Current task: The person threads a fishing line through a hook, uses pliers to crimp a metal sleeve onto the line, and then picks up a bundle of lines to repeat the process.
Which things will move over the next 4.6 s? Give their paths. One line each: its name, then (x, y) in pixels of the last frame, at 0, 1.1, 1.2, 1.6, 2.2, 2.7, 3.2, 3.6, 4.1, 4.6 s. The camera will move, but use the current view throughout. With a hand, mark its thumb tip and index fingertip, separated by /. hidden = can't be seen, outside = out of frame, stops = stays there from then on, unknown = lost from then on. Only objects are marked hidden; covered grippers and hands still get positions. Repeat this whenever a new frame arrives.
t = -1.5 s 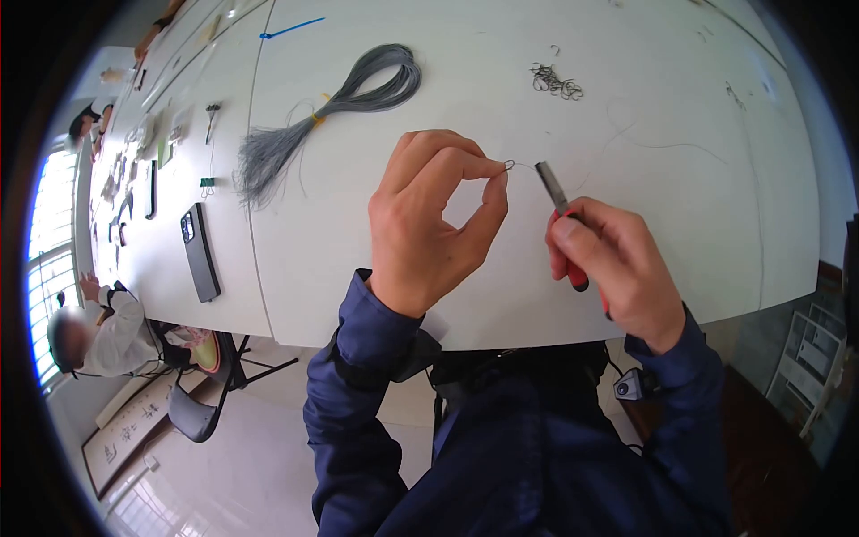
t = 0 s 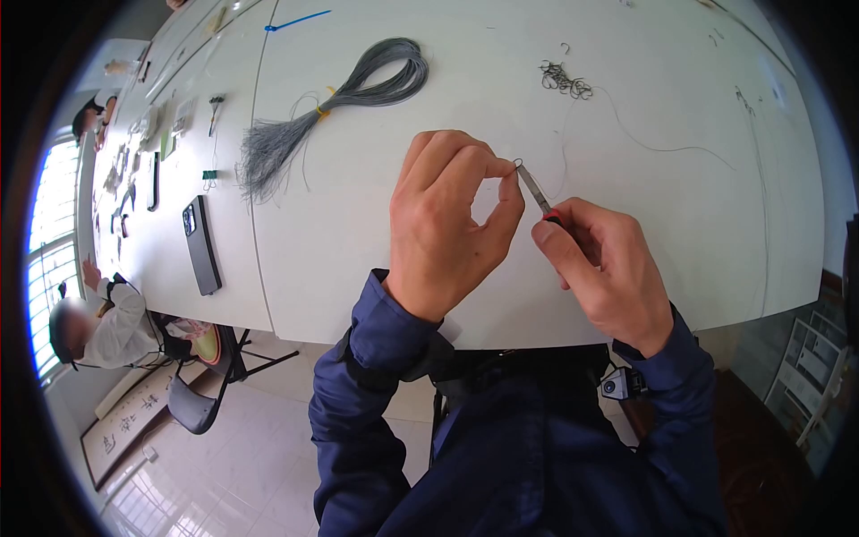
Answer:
red-handled pliers: (554, 223) (586, 173) (589, 169) (582, 169) (580, 175) (582, 177) (582, 178) (578, 177) stops
fishing hook with tied line: (517, 164) (552, 188) (554, 182) (551, 182) (550, 183) (553, 184) (551, 187) (544, 187) stops
left hand: (502, 179)/(502, 170) (512, 184)/(517, 160) (517, 187)/(512, 176) (539, 187)/(545, 181) (538, 186)/(547, 183) (540, 189)/(549, 186) (536, 191)/(546, 187) (520, 189)/(540, 186) (527, 191)/(542, 189) unknown
right hand: (540, 229)/(548, 247) (571, 178)/(562, 201) (575, 175)/(564, 193) (561, 177)/(558, 187) (559, 184)/(551, 193) (563, 184)/(554, 196) (561, 187)/(554, 196) (557, 185)/(549, 196) (558, 186)/(546, 198) (557, 189)/(544, 203)

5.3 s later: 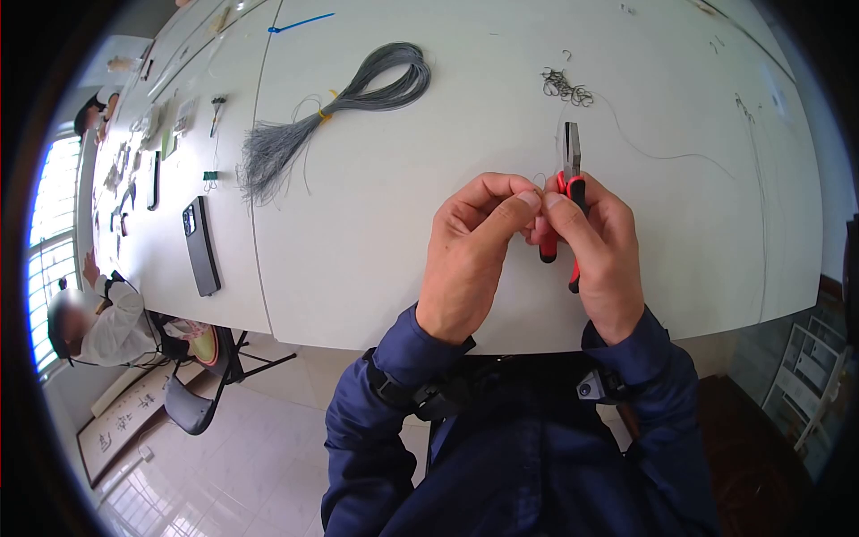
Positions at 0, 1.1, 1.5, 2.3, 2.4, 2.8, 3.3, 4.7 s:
red-handled pliers: (572, 188) (561, 230) (561, 220) (570, 198) (571, 199) (599, 206) (661, 229) (628, 202)
fishing hook with tied line: (541, 193) (521, 193) (516, 188) (540, 209) (542, 211) (569, 215) (634, 234) (596, 205)
left hand: (526, 196)/(538, 196) (506, 202)/(505, 196) (505, 199)/(506, 194) (518, 209)/(528, 203) (524, 216)/(531, 208) (556, 217)/(557, 211) (622, 231)/(626, 230) (576, 202)/(585, 200)
right hand: (551, 197)/(541, 206) (552, 242)/(567, 255) (551, 226)/(558, 244) (558, 206)/(546, 223) (561, 208)/(548, 225) (581, 216)/(578, 222) (641, 241)/(639, 242) (598, 212)/(597, 215)

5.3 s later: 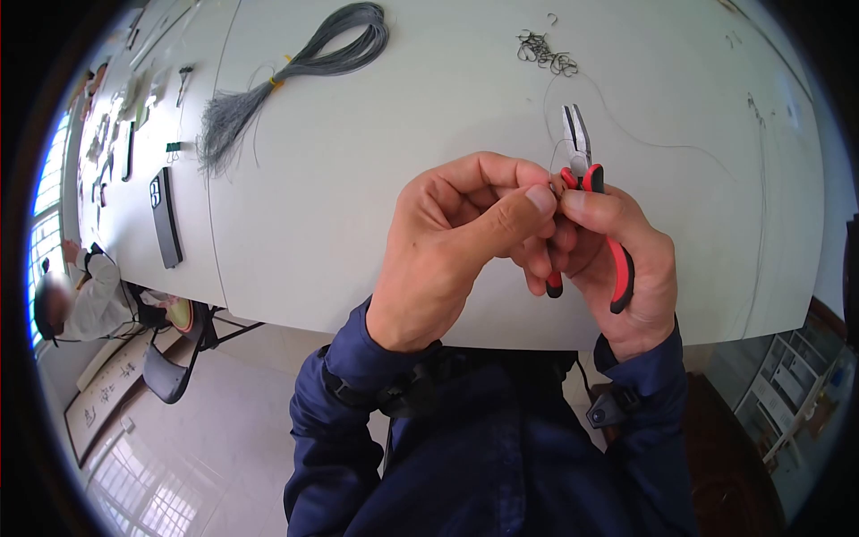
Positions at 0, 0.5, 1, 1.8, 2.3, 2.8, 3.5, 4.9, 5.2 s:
red-handled pliers: (584, 185) (588, 188) (561, 241) (551, 235) (576, 192) (576, 198) (573, 213) (527, 225) (537, 230)
fishing hook with tied line: (556, 192) (554, 195) (514, 167) (515, 183) (535, 203) (532, 210) (530, 208) (423, 156) (478, 217)
left hand: (533, 185)/(552, 189) (531, 186)/(547, 189) (501, 179)/(494, 169) (503, 196)/(500, 194) (512, 202)/(519, 196) (520, 211)/(518, 206) (506, 204)/(519, 203) (405, 155)/(417, 162) (445, 218)/(443, 213)
right hand: (577, 189)/(548, 224) (568, 196)/(542, 212) (534, 255)/(535, 264) (528, 245)/(536, 263) (556, 198)/(538, 219) (545, 212)/(545, 216) (535, 220)/(535, 220) (519, 241)/(535, 202) (510, 235)/(525, 222)

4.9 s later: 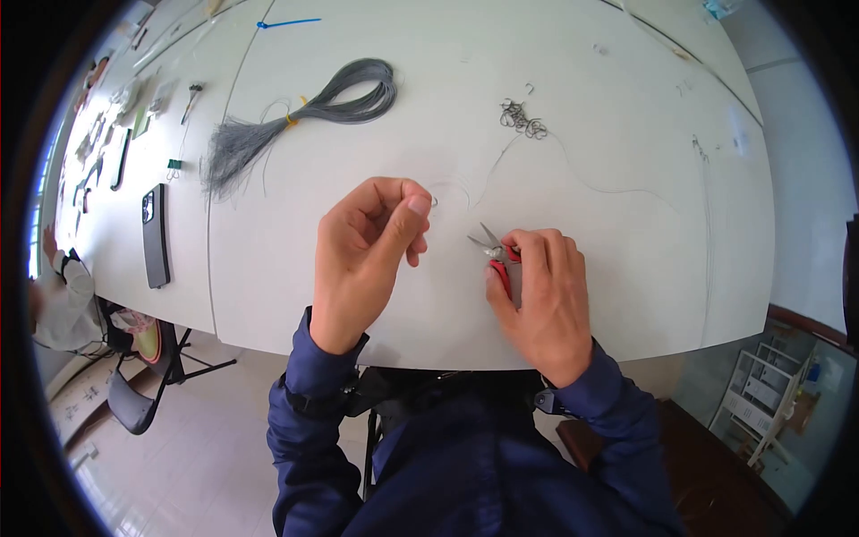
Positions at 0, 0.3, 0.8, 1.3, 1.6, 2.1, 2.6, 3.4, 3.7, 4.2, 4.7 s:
fishing hook with tied line: (434, 201) (476, 249) hidden hidden hidden (739, 327) (716, 150) hidden hidden hidden hidden
strand of gray fishing line: hidden hidden hidden hidden hidden hidden hidden (395, 80) (401, 70) outside (616, 89)
left hand: (422, 199)/(427, 206) (451, 249)/(450, 245) (425, 210)/(418, 213) (445, 208)/(451, 207) (440, 204)/(445, 206) (447, 218)/(452, 219) (442, 213)/(447, 213) (287, 126)/(288, 96) (287, 125)/(289, 111) (288, 108)/(290, 95) (461, 121)/(482, 154)
right hand: (499, 273)/(513, 241) (500, 263)/(510, 253) (841, 289)/(820, 290) unknown

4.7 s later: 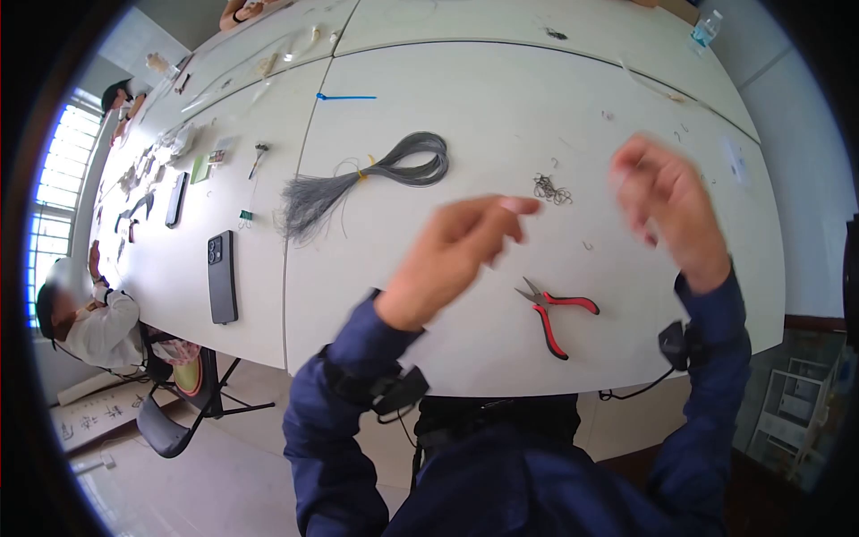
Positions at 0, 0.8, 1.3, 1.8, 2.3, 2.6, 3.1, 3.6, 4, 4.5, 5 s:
strand of gray fishing line: (612, 177) (528, 255) (601, 207) (597, 197) (588, 202) (583, 203) (580, 205) (570, 208) (551, 214) (547, 220) (539, 226)
small metal fishing hook: hidden hidden hidden hidden hidden (541, 181) (541, 176) (545, 180) (546, 208) (543, 217) (535, 220)
left hand: (516, 209)/(528, 228) (513, 234)/(512, 238) (522, 218)/(519, 213) (534, 192)/(536, 183) (534, 187)/(535, 183) (534, 186)/(537, 181) (524, 184)/(524, 176) (539, 195)/(538, 195) (539, 208)/(544, 212) (539, 223)/(541, 221) (528, 221)/(534, 225)
right hand: (619, 179)/(617, 182) (614, 251)/(614, 215) (610, 204)/(600, 210) (606, 197)/(598, 204) (597, 202)/(591, 208) (591, 203)/(585, 210) (589, 206)/(583, 212) (580, 206)/(571, 212) (558, 210)/(549, 213) (552, 219)/(548, 224) (544, 227)/(538, 236)

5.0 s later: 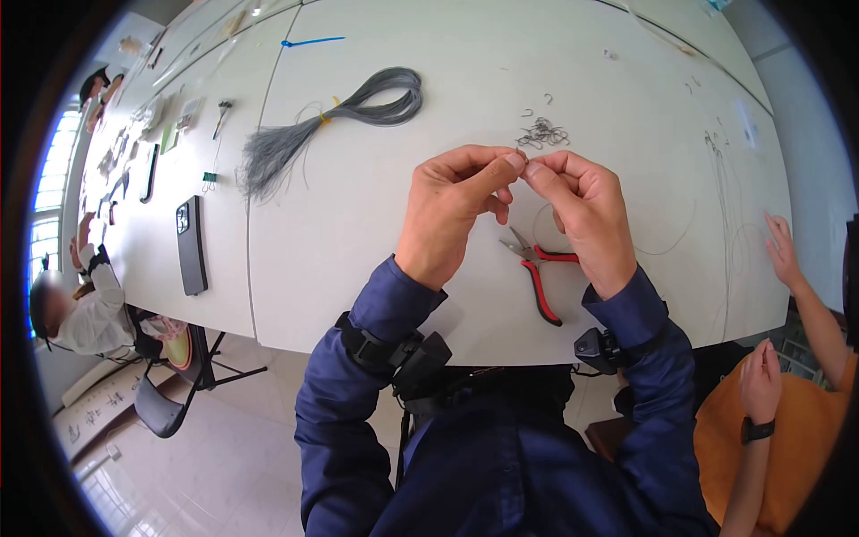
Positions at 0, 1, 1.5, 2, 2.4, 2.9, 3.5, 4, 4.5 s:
strand of gray fishing line: (528, 165) (523, 189) (516, 186) (511, 208) (479, 282) (459, 217) (477, 236) (466, 237) (466, 224)
small metal fishing hook: (522, 158) (519, 186) (512, 183) (482, 221) (449, 289) (431, 244) (462, 254) (457, 244) (455, 234)
left hand: (513, 159)/(520, 164) (517, 188)/(510, 195) (511, 187)/(510, 201) (469, 212)/(481, 225) (437, 284)/(438, 282) (418, 257)/(420, 252) (446, 262)/(446, 255) (438, 255)/(436, 245) (439, 242)/(436, 235)
right hand: (533, 166)/(526, 178) (528, 177)/(524, 178) (521, 175)/(516, 179) (577, 165)/(553, 158) (554, 225)/(525, 215) (587, 207)/(579, 156) (480, 238)/(473, 203) (468, 228)/(470, 224) (486, 225)/(492, 229)

